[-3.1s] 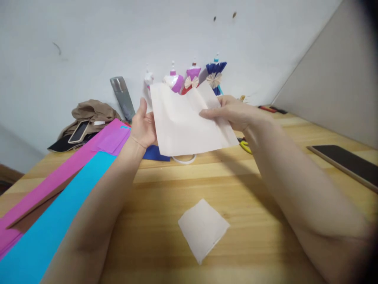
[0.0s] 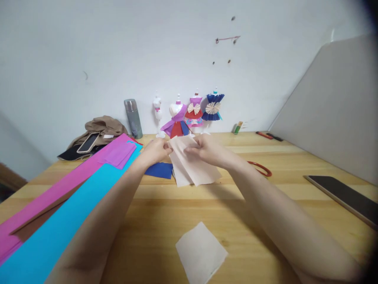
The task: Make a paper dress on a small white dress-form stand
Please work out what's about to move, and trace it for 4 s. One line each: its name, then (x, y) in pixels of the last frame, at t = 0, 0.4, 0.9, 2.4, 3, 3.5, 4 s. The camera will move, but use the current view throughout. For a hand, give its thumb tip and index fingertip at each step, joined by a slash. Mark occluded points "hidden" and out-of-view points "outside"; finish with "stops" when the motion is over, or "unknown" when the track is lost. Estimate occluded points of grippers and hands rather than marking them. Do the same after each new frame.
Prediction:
pale pink paper sheet: (191, 162) (196, 166) (188, 157) (198, 143) (190, 151) (185, 161) (183, 160)
left hand: (173, 147)/(167, 150) (187, 153)/(185, 147) (171, 148)/(170, 148) (185, 138)/(186, 134) (179, 140)/(179, 136) (184, 143)/(185, 138) (182, 143)/(181, 138)
right hand: (187, 151)/(196, 153) (184, 148)/(196, 153) (195, 143)/(200, 146) unknown

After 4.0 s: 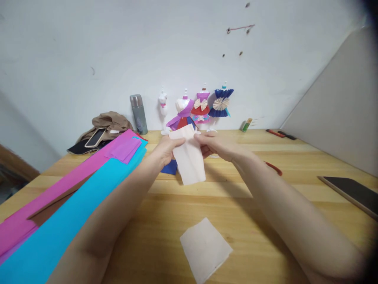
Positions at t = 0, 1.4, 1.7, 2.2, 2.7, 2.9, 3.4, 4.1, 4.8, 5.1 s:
pale pink paper sheet: (188, 155) (188, 137) (186, 136) (184, 137) (185, 132) (186, 133) (187, 150) (188, 152) (187, 149) (190, 147)
left hand: (188, 139)/(187, 134) (183, 134)/(183, 133) (189, 135)/(184, 132) (184, 142)/(178, 141) (181, 137)/(180, 133) (182, 136)/(180, 132) (186, 139)/(187, 134) (191, 135)/(184, 139) stops
right hand: (187, 139)/(191, 147) (195, 138)/(194, 140) (191, 135)/(196, 140) (189, 139)/(197, 143) (193, 136)/(196, 135) (196, 135)/(198, 131) (194, 125)/(191, 137) (190, 138)/(194, 144) (190, 140)/(190, 139) (190, 135)/(191, 136)

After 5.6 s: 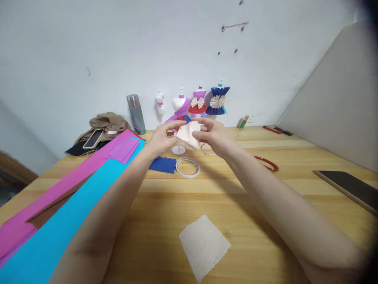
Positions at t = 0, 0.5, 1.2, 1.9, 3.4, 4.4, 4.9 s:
pale pink paper sheet: (190, 134) (184, 140) (182, 134) (183, 131) (185, 137) (187, 140) (182, 131)
left hand: (182, 138)/(188, 125) (186, 132)/(182, 131) (184, 129)/(180, 134) (184, 133)/(180, 133) (186, 131)/(180, 134) (188, 134)/(183, 140) (184, 129)/(180, 129)
right hand: (188, 132)/(189, 121) (189, 132)/(189, 117) (186, 134)/(193, 138) (189, 127)/(192, 130) (188, 134)/(189, 129) (189, 126)/(197, 135) (187, 136)/(186, 121)

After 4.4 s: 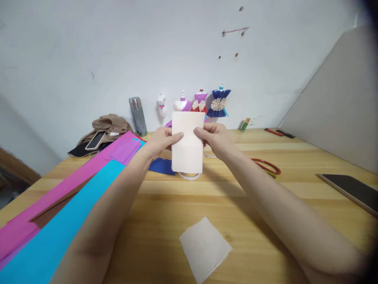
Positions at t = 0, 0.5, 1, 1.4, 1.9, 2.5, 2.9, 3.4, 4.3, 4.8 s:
pale pink paper sheet: (188, 142) (183, 134) (185, 136) (185, 142) (189, 141) (189, 151) (186, 149) (185, 151) stops
left hand: (189, 137)/(183, 142) (185, 132)/(181, 132) (188, 126)/(181, 132) (186, 135)/(179, 135) (185, 130)/(182, 129) (175, 126)/(178, 132) (181, 135)/(178, 137) (180, 140)/(181, 141) (188, 139)/(182, 143) (188, 142)/(179, 146)
right hand: (190, 129)/(198, 138) (188, 138)/(187, 124) (186, 135)/(197, 142) (188, 136)/(196, 141) (197, 129)/(197, 128) (201, 129)/(200, 134) (189, 134)/(199, 137) (185, 137)/(191, 141) stops

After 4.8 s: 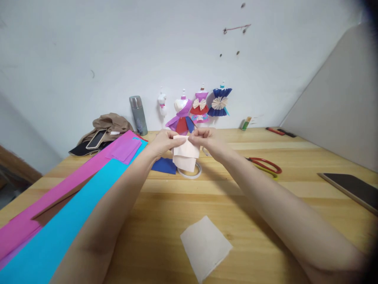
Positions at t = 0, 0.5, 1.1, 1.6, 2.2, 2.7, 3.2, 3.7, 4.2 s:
pale pink paper sheet: (186, 152) (181, 161) (178, 160) (178, 160) (178, 162) (177, 159) (178, 161) (169, 169) (168, 172)
right hand: (186, 139)/(191, 141) (183, 152)/(193, 154) (183, 148)/(192, 153) (183, 149)/(191, 153) (183, 149)/(191, 154) (183, 147)/(189, 153) (183, 147)/(190, 154) (198, 138)/(197, 137) (199, 148)/(195, 147)

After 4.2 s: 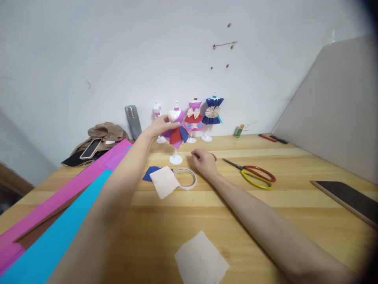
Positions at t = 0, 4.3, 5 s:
white dress form with purple sash and multicolored skirt: (176, 127) (175, 139) (171, 136)
left hand: (183, 125)/(178, 122) (183, 131)/(173, 138) (180, 132)/(174, 128)
right hand: (194, 156)/(191, 156) (169, 163)/(175, 162) (169, 163)/(174, 167)

